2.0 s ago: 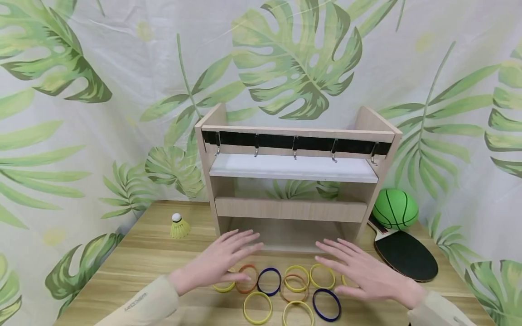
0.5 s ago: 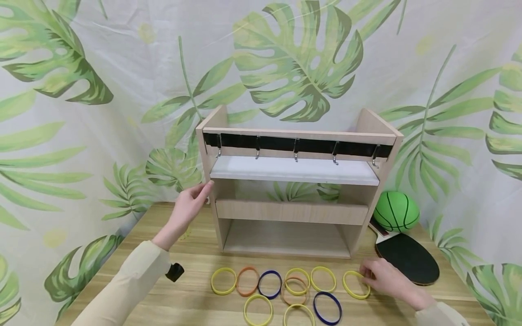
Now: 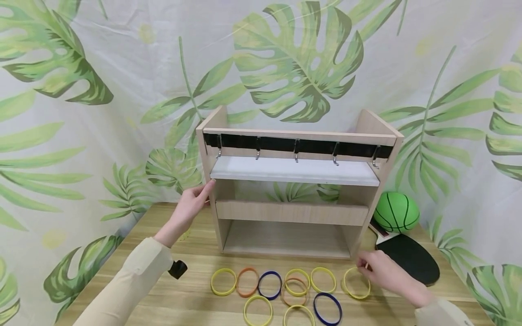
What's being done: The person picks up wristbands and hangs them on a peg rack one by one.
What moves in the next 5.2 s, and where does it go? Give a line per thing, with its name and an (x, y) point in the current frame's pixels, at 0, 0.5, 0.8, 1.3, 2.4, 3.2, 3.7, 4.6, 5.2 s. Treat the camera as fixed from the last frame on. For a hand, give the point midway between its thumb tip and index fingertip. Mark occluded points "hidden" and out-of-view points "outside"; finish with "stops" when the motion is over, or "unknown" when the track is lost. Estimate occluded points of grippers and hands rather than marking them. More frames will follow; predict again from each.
yellow wristband: (356, 283) (328, 247) (307, 222) (262, 173) (226, 167) stops
yellow wristband: (323, 280) (323, 280) (323, 280) (323, 280) (323, 280) (323, 280) (323, 280) (327, 279) (317, 241)
right hand: (346, 266) (320, 234) (298, 208) (256, 160) (219, 155) (274, 212) (321, 265) (325, 267) (310, 229)

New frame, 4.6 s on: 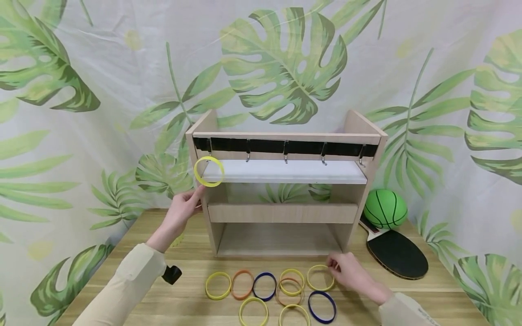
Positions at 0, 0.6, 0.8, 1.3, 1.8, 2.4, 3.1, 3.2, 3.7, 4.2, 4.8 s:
yellow wristband: (321, 278) (309, 241) (296, 219) (262, 178) (252, 169) stops
blue wristband: (321, 307) (321, 307) (321, 307) (321, 307) (321, 307) (321, 307) (321, 307) (321, 307) (322, 306) (324, 290) (305, 211)
right hand: (318, 266) (302, 229) (290, 208) (257, 165) (245, 156) (250, 163) (303, 268) (306, 277) (311, 289) (312, 273) (296, 199)

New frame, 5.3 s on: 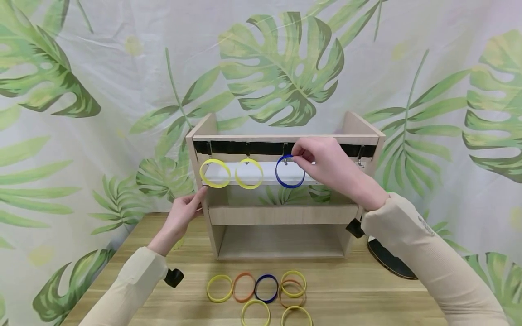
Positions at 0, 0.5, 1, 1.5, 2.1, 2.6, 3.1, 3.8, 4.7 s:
orange wristband: (292, 294) (292, 294) (292, 294) (292, 294) (292, 293) (294, 293) (308, 255) (325, 174) (322, 177)
right hand: (284, 159) (282, 163) (292, 213) (291, 273) (290, 287) (289, 281) (304, 245) (323, 161) (321, 196)

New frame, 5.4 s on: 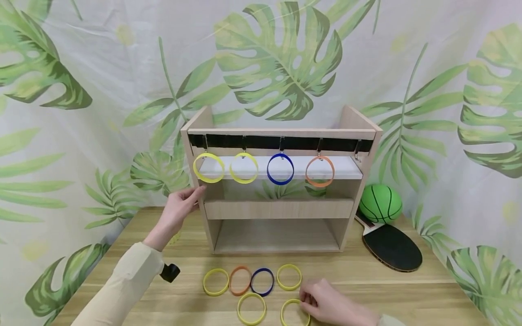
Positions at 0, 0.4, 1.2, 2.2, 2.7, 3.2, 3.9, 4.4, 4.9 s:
yellow wristband: (295, 313) (296, 313) (340, 225) (358, 172) stops
yellow wristband: (290, 276) (290, 276) (290, 276) (290, 276) (290, 276) (290, 276) (290, 277) (291, 275) (269, 234)
right hand: (289, 301) (289, 300) (334, 214) (358, 164) (324, 218) (293, 266) (288, 268) (284, 258) (262, 221)

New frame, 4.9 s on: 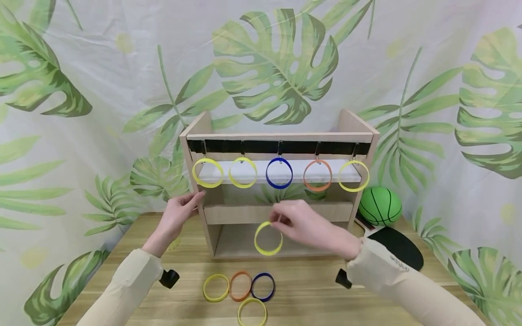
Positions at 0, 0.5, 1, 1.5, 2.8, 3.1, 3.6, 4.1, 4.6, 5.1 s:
yellow wristband: (268, 238) (222, 193) (206, 175) (202, 175) (206, 176) stops
blue wristband: (263, 287) (263, 287) (263, 287) (263, 287) (263, 287) (263, 287) (264, 285) (265, 257) (248, 191) (245, 173)
right hand: (261, 225) (218, 179) (200, 160) (200, 161) (260, 274) (260, 275) (261, 270) (256, 242) (243, 178) (237, 159)

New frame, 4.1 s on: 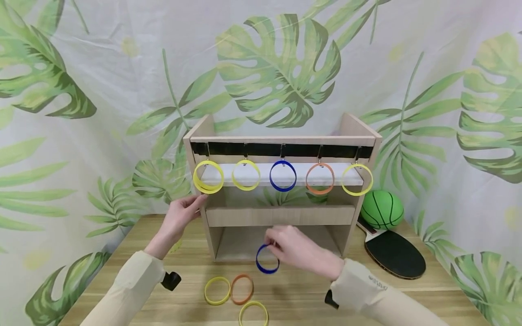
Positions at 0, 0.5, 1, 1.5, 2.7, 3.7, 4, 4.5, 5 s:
blue wristband: (268, 259) (252, 193) (248, 175) stops
yellow wristband: (254, 315) (254, 315) (254, 315) (254, 315) (253, 316) (280, 244) (285, 204) (284, 173) (282, 176)
right hand: (258, 245) (246, 180) (240, 161) (246, 174) (249, 303) (269, 231) (278, 192) (278, 162) (279, 167)

